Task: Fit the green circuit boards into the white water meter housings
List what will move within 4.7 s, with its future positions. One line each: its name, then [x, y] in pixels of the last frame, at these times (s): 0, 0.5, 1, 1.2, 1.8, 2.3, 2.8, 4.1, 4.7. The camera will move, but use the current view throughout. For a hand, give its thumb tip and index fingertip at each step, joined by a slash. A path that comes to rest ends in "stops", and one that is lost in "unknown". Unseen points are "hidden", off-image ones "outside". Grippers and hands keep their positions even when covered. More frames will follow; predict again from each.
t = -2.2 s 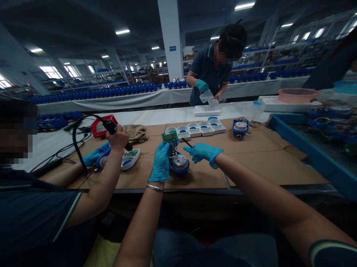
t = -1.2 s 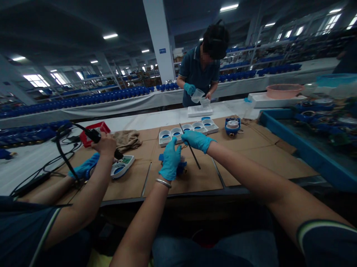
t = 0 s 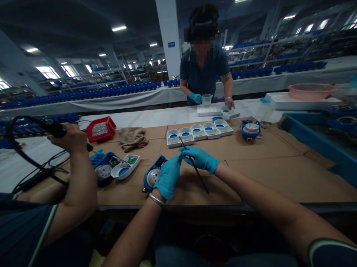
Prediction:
green circuit board: hidden [165, 150] [163, 150] [166, 152] [174, 156] [185, 163] hidden [185, 173] [190, 172]
white meter housing: [173, 138] [170, 137] [178, 151] [182, 157] [193, 170] [194, 177] hidden [189, 182] [191, 181]
long thin black tool: [194, 165] [191, 173] [188, 181] [187, 183] [202, 168] [202, 174] hidden [198, 183] [216, 162]
left hand: [184, 161]/[184, 161] [167, 153]/[168, 154] [165, 154]/[166, 154] [167, 156]/[167, 154] [175, 161]/[176, 162] [183, 166]/[185, 167] [188, 180]/[188, 168] [193, 200]/[194, 194] [185, 176]/[186, 173]
right hand: [185, 156]/[181, 154] [171, 146]/[170, 141] unknown

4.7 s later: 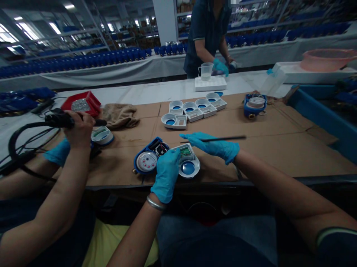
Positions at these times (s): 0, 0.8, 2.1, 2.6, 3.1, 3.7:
green circuit board: [185, 151] [186, 152] [144, 149] [127, 148] [113, 146] [113, 147]
blue water meter body: [150, 158] [150, 158] [125, 150] [106, 151] [84, 152] [84, 152]
white meter housing: [187, 161] [188, 162] [144, 157] [127, 156] [111, 155] [112, 155]
long thin black tool: [215, 139] [194, 127] [165, 142] [144, 141] [125, 140] [129, 139]
left hand: [180, 156]/[182, 153] [182, 155]/[184, 150] [121, 148]/[121, 143] unknown
right hand: [190, 146]/[182, 142] [187, 142]/[187, 146] [154, 144]/[152, 149] unknown

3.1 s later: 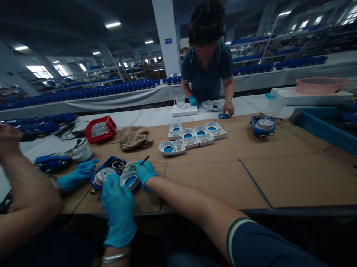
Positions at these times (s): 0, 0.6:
left hand: [125, 182]/[119, 171] [152, 207]/[150, 192]

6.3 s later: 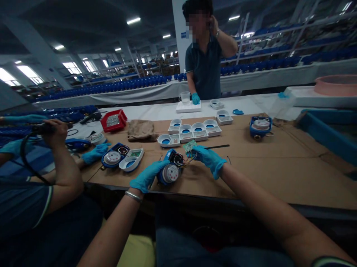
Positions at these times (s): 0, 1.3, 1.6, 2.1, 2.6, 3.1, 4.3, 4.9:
long thin black tool: [215, 147] [219, 158] [221, 158] [217, 159] [223, 159] [232, 156] [228, 159] [228, 158]
right hand: [193, 148]/[187, 148] [201, 149]/[197, 142] [200, 150]/[193, 147] [199, 150]/[195, 150] [205, 145]/[201, 145] [205, 146]/[203, 147] [201, 149]/[199, 148] [201, 149]/[199, 148]

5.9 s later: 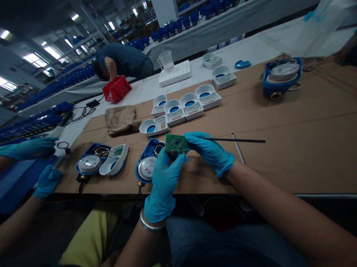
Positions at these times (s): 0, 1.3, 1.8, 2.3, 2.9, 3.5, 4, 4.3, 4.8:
long thin black tool: [230, 140] [229, 142] [170, 142] [132, 152] [127, 156] stops
green circuit board: [176, 144] [174, 144] [115, 154] [89, 170] stops
left hand: [184, 153]/[181, 148] [177, 150]/[179, 144] [125, 164]/[124, 153] [96, 174]/[92, 166] stops
right hand: [187, 138]/[186, 137] [184, 141]/[184, 142] [128, 147]/[131, 143] [97, 161]/[105, 159] [96, 162]/[101, 156] [98, 161]/[102, 158] [97, 162]/[105, 160] stops

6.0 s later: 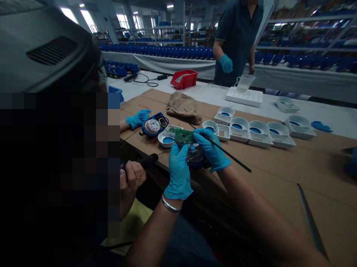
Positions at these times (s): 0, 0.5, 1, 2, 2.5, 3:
long thin black tool: [223, 150] [225, 143] [230, 142] [227, 145] [222, 151] [220, 152]
left hand: [190, 144]/[188, 137] [194, 143]/[189, 137] [197, 142]/[191, 136] [191, 144]/[190, 140] unknown

